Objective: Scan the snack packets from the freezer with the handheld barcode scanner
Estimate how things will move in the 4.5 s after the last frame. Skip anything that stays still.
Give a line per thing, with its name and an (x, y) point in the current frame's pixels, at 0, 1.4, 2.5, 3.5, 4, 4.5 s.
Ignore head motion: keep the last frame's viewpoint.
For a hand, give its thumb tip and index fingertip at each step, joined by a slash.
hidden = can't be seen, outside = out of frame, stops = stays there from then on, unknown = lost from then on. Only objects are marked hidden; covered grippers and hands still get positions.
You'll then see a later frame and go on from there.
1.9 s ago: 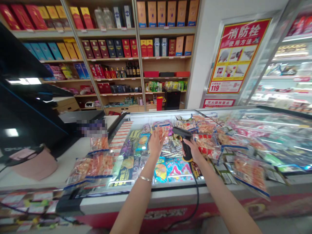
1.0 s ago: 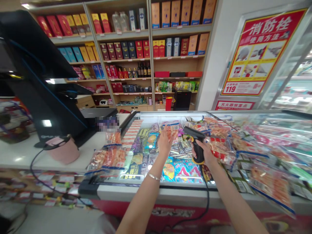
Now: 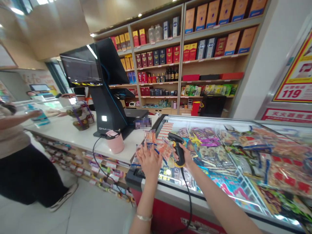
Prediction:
black and yellow barcode scanner: (178, 148) (261, 146) (280, 154) (262, 157) (265, 155) (210, 141)
clear blue-edged packet of orange snacks: (162, 150) (170, 154) stops
small dark green snack packet: hidden hidden hidden (217, 130) (215, 127) (165, 127)
left hand: (159, 153)/(154, 145) (186, 144)/(181, 133) (223, 151)/(227, 147) (218, 135)/(217, 135) (216, 133)/(216, 133) (164, 131)/(167, 128)
right hand: (179, 143)/(175, 150) (266, 144)/(252, 144) (281, 153)/(270, 150) (261, 153)/(254, 156) (267, 153)/(257, 153) (213, 138)/(206, 140)

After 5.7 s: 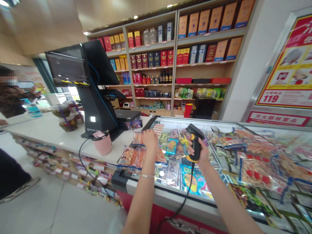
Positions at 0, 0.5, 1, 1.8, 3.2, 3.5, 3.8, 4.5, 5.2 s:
black and yellow barcode scanner: (195, 140) (280, 154) (290, 161) (263, 147) (258, 141) (197, 141) (175, 151) (176, 151) (185, 150)
small dark green snack packet: hidden hidden (227, 159) (213, 147) (189, 125) (151, 138) (140, 147) stops
left hand: (155, 134)/(153, 133) (220, 145)/(222, 141) (235, 174)/(225, 153) (213, 150)/(213, 147) (189, 131)/(187, 128) (152, 141)/(150, 139) (140, 151)/(136, 145) (141, 154)/(139, 149) (145, 154)/(145, 147)
right hand: (198, 139)/(192, 139) (285, 153)/(269, 150) (296, 161)/(279, 157) (268, 145)/(256, 145) (260, 139)/(248, 137) (200, 139)/(194, 140) (175, 146)/(172, 149) (176, 147)/(172, 149) (187, 147)/(182, 148)

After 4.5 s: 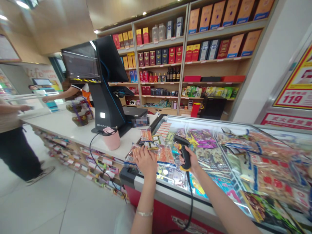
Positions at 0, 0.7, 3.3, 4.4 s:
black and yellow barcode scanner: (184, 151) (195, 150) outside (225, 149)
orange snack packet with red label: hidden (239, 146) (218, 139) (182, 126)
left hand: (149, 152)/(147, 146) (153, 151)/(152, 145) (215, 150)/(208, 131) (181, 128)/(188, 129)
right hand: (184, 147)/(180, 148) (197, 147)/(192, 148) outside/(302, 156) (224, 148)/(220, 151)

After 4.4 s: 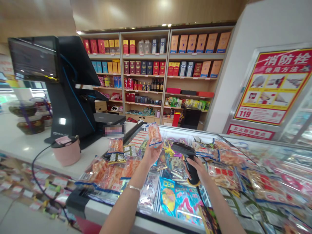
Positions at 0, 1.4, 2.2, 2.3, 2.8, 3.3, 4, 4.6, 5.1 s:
black and yellow barcode scanner: (188, 159) (180, 153) (152, 160) (152, 160) (152, 160) (166, 157) (278, 194) (269, 193) (277, 196)
orange snack packet with red label: (155, 135) (134, 138) (130, 148) (131, 148) (137, 145) stops
orange snack packet with red label: (223, 177) (223, 177) (223, 177) (223, 177) (223, 177) (223, 177) (223, 177) (223, 173) (201, 145)
left hand: (152, 138)/(159, 139) (132, 148)/(123, 139) (130, 158)/(129, 152) (132, 158)/(131, 152) (135, 156)/(135, 151) (132, 155)/(133, 150) (210, 168)/(209, 157) (216, 178)/(218, 165) (197, 148)/(193, 141)
right hand: (187, 159)/(185, 162) (181, 151)/(175, 152) (153, 157)/(149, 159) (153, 157)/(148, 159) (153, 156)/(149, 160) (169, 155)/(164, 156) (282, 191)/(264, 188) (275, 192)/(259, 188) (286, 197)/(264, 187)

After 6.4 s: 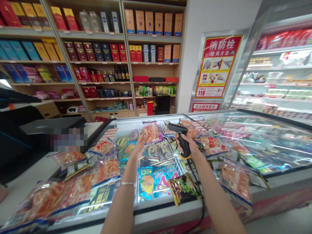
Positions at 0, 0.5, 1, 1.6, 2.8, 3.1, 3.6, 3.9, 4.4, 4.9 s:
black and yellow barcode scanner: (181, 138) (181, 137) (157, 136) (120, 152) (122, 153) (122, 152) (122, 153) (126, 146) (176, 138) (217, 149)
orange snack packet with red label: (152, 132) (151, 131) (116, 133) (92, 159) stops
left hand: (147, 135)/(145, 131) (147, 134)/(146, 129) (111, 141)/(111, 132) (94, 166)/(87, 155) (87, 169)/(83, 160) (87, 167)/(84, 160) (88, 168)/(87, 157) (90, 165)/(89, 155) (148, 142)/(147, 133) (197, 156)/(194, 143)
right hand: (182, 135)/(179, 138) (183, 134)/(179, 137) (157, 131)/(154, 133) (119, 148)/(117, 152) (122, 150)/(119, 153) (121, 150)/(119, 153) (121, 150)/(119, 153) (127, 144)/(125, 146) (178, 136)/(172, 137) (219, 148)/(212, 150)

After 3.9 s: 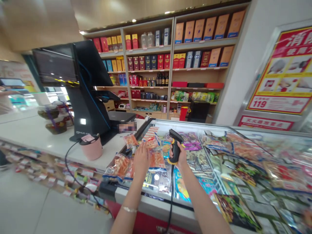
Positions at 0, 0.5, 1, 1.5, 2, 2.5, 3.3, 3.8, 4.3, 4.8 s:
black and yellow barcode scanner: (175, 144) (237, 151) (304, 184) (291, 180) (256, 163) (252, 164) (264, 164) (190, 142) (167, 151) (167, 151)
small dark green snack packet with food picture: (248, 173) (248, 173) (248, 173) (246, 168) (214, 141) (208, 139) (203, 136) (144, 129) (130, 149) (131, 150)
left hand: (147, 151)/(146, 143) (198, 146)/(197, 137) (259, 181)/(253, 164) (247, 171)/(246, 162) (210, 142)/(211, 137) (204, 140)/(205, 136) (197, 137)/(199, 132) (147, 138)/(144, 129) (136, 153)/(133, 148) (135, 153)/(133, 146)
right hand: (177, 142)/(174, 144) (241, 149)/(231, 148) (309, 182)/(291, 181) (298, 179)/(281, 178) (258, 159)/(247, 159) (255, 160)/(246, 162) (268, 161)/(257, 161) (193, 139)/(186, 140) (167, 149)/(164, 154) (168, 149)/(165, 152)

